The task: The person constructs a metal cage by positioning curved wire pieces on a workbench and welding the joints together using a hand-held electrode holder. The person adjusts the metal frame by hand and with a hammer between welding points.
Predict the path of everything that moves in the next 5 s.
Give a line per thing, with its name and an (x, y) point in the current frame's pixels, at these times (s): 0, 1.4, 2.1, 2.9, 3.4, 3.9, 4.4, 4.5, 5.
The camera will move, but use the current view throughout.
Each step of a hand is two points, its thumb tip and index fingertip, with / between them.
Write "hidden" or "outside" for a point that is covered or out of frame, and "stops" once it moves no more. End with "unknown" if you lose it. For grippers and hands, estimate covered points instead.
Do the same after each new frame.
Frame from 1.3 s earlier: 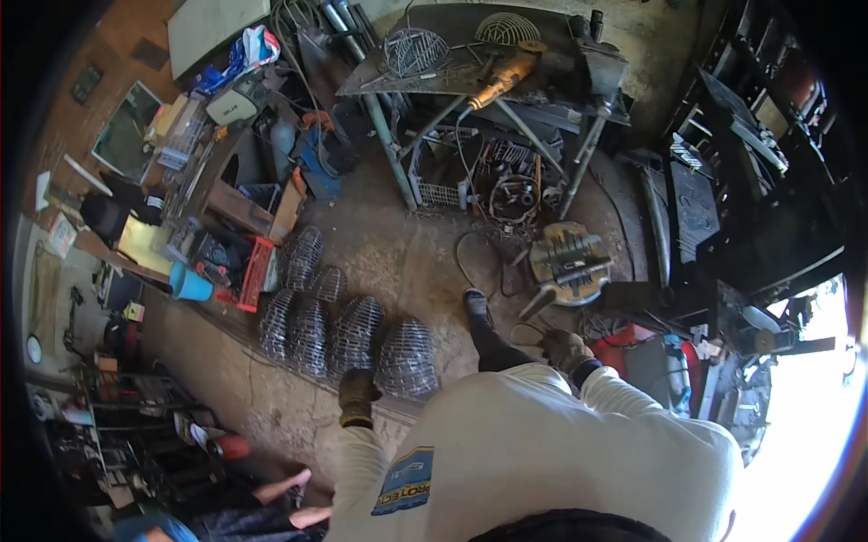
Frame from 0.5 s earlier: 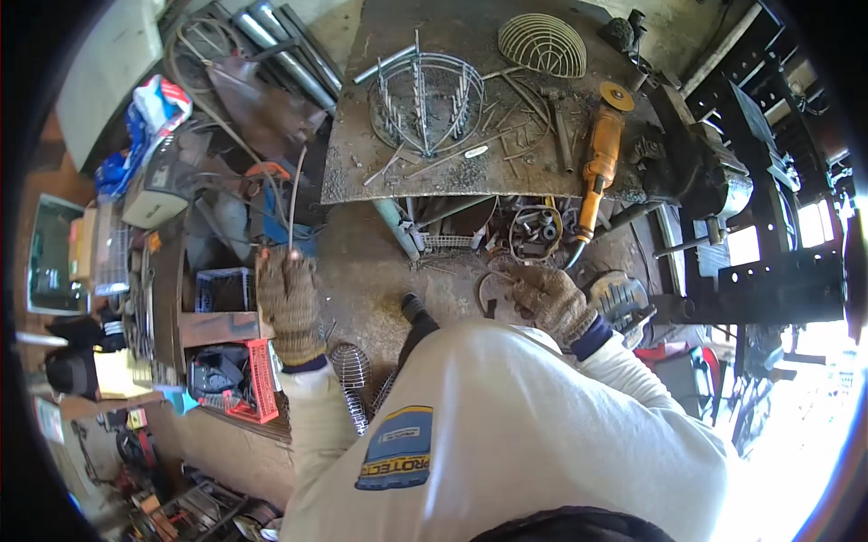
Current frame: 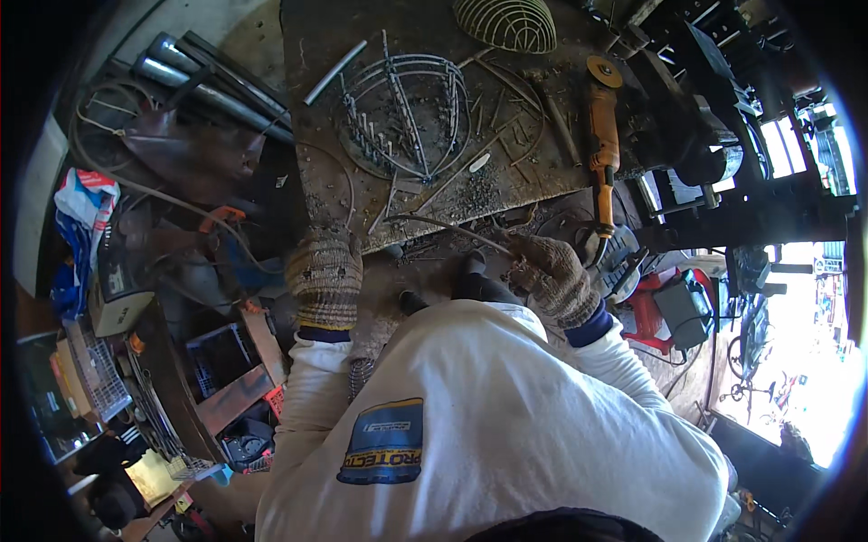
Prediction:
curved steel wire piece: (450, 228) (398, 90) (406, 99) (403, 115) (403, 113) (401, 112) (399, 109) (394, 121) (402, 109)
second curved steel wire piece: (345, 168) (354, 187) stops
left hand: (319, 235)/(298, 243) (337, 133)/(328, 126) (321, 154)/(316, 141) (334, 160)/(325, 147) (332, 157)/(328, 140) (318, 166)/(324, 146) (324, 159)/(322, 145) (321, 159)/(318, 146) (316, 171)/(316, 155)
right hand: (512, 271)/(502, 246) (483, 101)/(476, 81) (491, 104)/(493, 89) (474, 106)/(474, 91) (473, 108)/(473, 92) (480, 110)/(477, 97) (496, 101)/(493, 89) (490, 104)/(488, 90) (470, 105)/(465, 88)

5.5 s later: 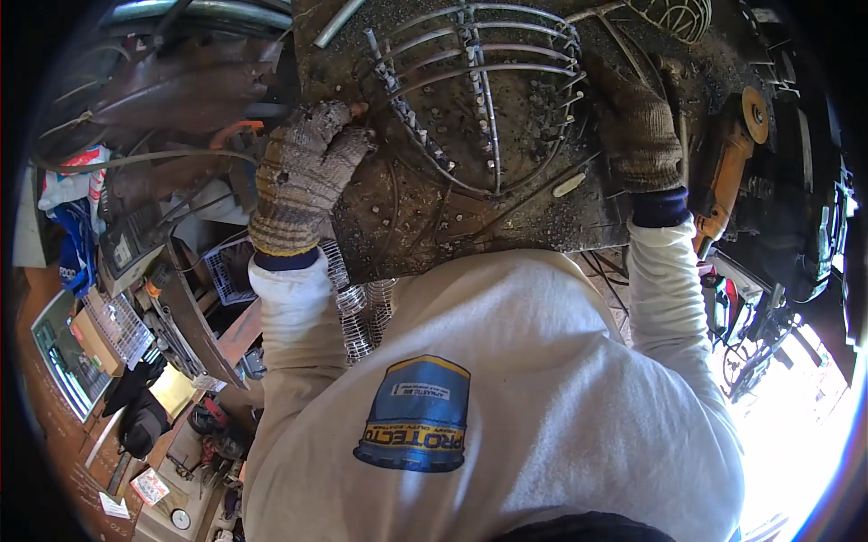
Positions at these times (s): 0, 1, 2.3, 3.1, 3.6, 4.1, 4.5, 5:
curved steel wire piece: (475, 69) (465, 66) (473, 67) (469, 67) (447, 62) (472, 70) (473, 77) (473, 78)
left hand: (357, 139)/(358, 110) (333, 133)/(340, 109) (347, 135)/(358, 107) (357, 127)/(355, 108) (333, 137)/(347, 108) (358, 126)/(351, 106) (359, 132)/(352, 114) (362, 134)/(356, 115)
right hand: (592, 95)/(587, 60) (597, 97)/(597, 69) (590, 91)/(586, 63) (581, 93)/(580, 66) (627, 89)/(621, 69) (580, 93)/(580, 62) stops

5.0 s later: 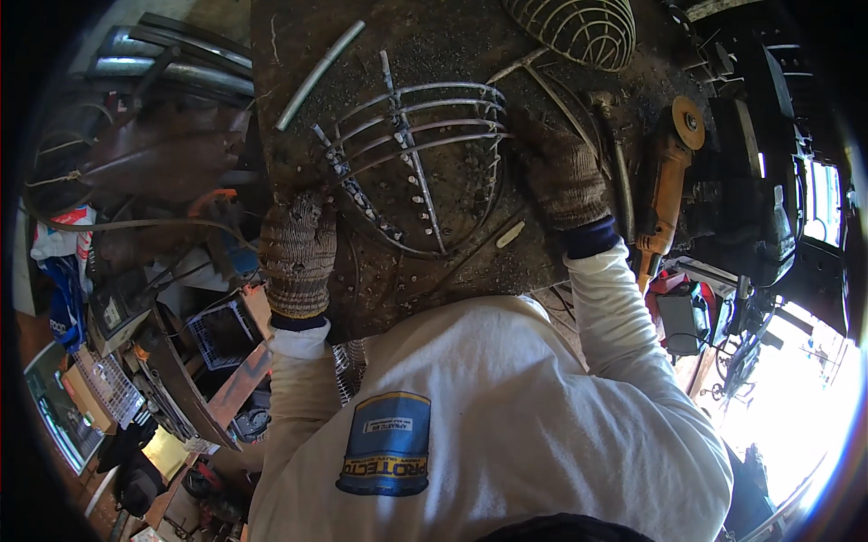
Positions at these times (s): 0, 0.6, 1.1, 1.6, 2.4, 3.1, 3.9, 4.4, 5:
curved steel wire piece: (415, 148) (418, 152) (417, 150) (414, 150) (423, 156) (426, 161) (416, 151) (409, 136) (400, 121)
right hand: (515, 144)/(512, 114) (516, 143)/(513, 114) (513, 143)/(512, 109) (513, 144)/(513, 110) (538, 136)/(538, 106) (524, 146)/(516, 114) (556, 148)/(556, 122) (591, 174)/(573, 151) (556, 227)/(549, 204)

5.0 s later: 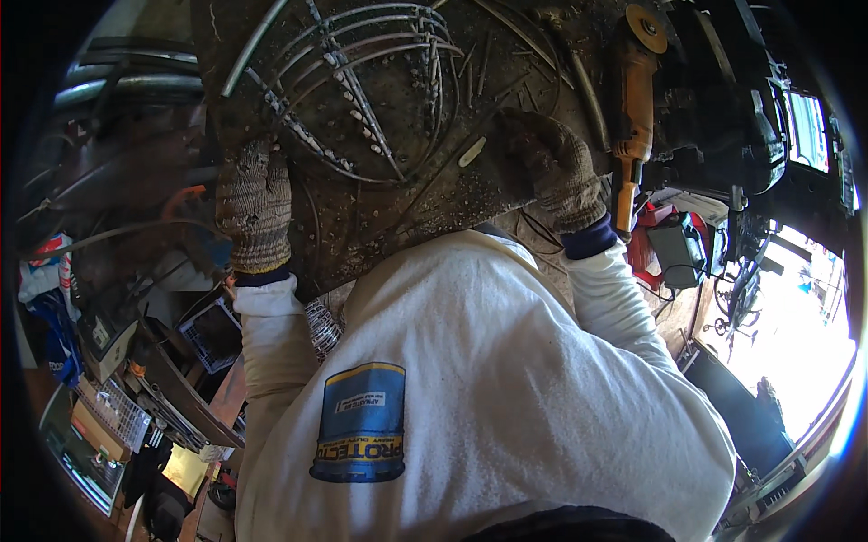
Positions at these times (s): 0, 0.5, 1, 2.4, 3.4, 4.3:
right hand: (522, 139)/(511, 120) (516, 138)/(510, 116) (516, 142)/(516, 112) (383, 51)/(372, 10) (407, 78)/(384, 34) (412, 119)/(377, 76)

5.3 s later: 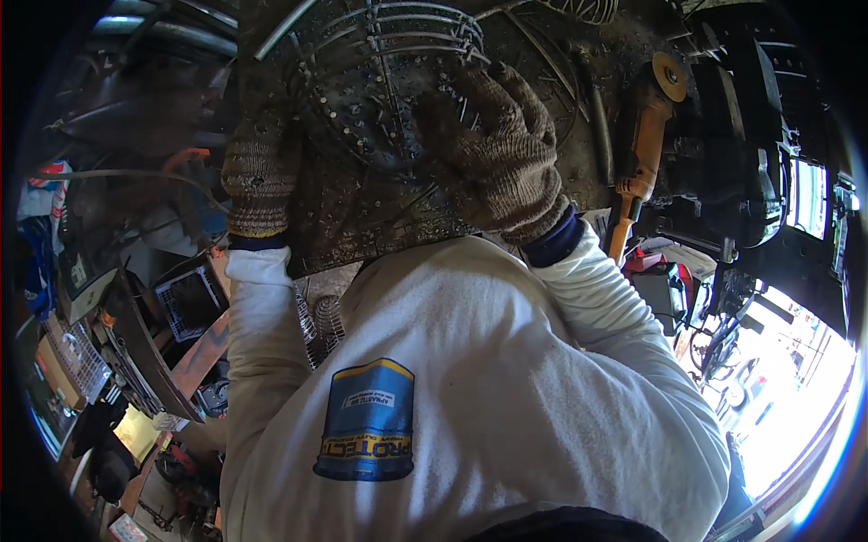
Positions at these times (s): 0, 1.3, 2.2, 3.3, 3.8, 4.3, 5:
curved steel wire piece: (384, 53) (381, 49) (375, 47) (356, 62) (343, 64) (345, 43) (330, 32)
left hand: (289, 123)/(281, 95) (289, 124)/(282, 105) (284, 128)/(284, 111) (282, 126)/(279, 103) (278, 128)/(274, 110) (264, 134)/(263, 115) (232, 126)/(237, 99)
right hand: (439, 145)/(419, 100) (458, 214)/(439, 181) (547, 167)/(554, 137) (614, 106)/(632, 81) (607, 118)/(607, 96) (584, 130)/(585, 111) (615, 281)/(617, 281)

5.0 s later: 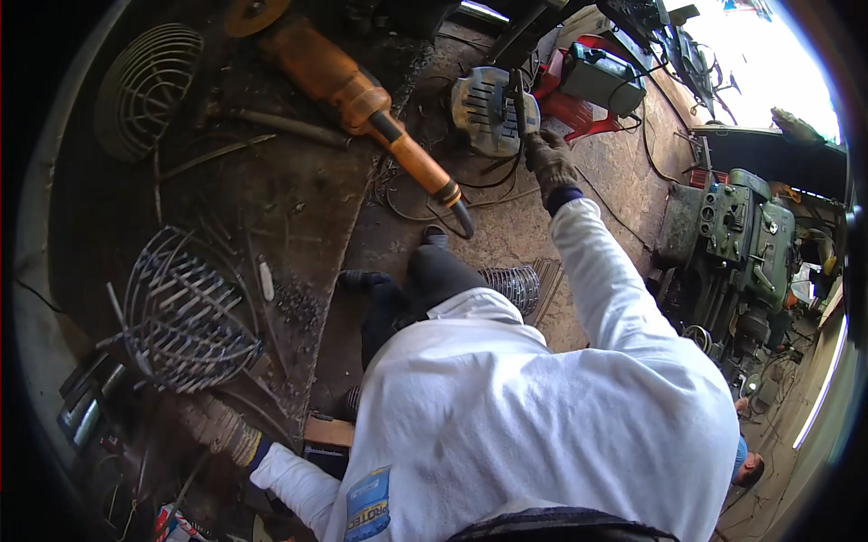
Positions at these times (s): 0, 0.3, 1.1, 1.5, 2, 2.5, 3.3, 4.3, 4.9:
curved steel wire piece: (160, 293) (141, 339) (141, 289) (178, 281) (175, 284) (176, 288) (192, 287) stops
welding electrode holder with cable: (522, 108) (526, 106) (563, 125) (696, 134) (246, 29) (96, 177) (149, 208) (164, 191) (156, 195)
left hand: (198, 397)/(180, 387) (190, 417)/(170, 410) (199, 392)/(183, 391) (213, 371)/(195, 364) (200, 370)/(187, 394) (204, 377)/(189, 392) (216, 373)/(193, 374) stops
right hand: (528, 133)/(533, 128) (511, 118)/(519, 113) (542, 143)/(544, 141) (650, 174)/(653, 152) (308, 268)/(316, 65) (119, 292)/(114, 182) (156, 271)/(144, 190) (195, 241)/(151, 172) (166, 248)/(152, 181)

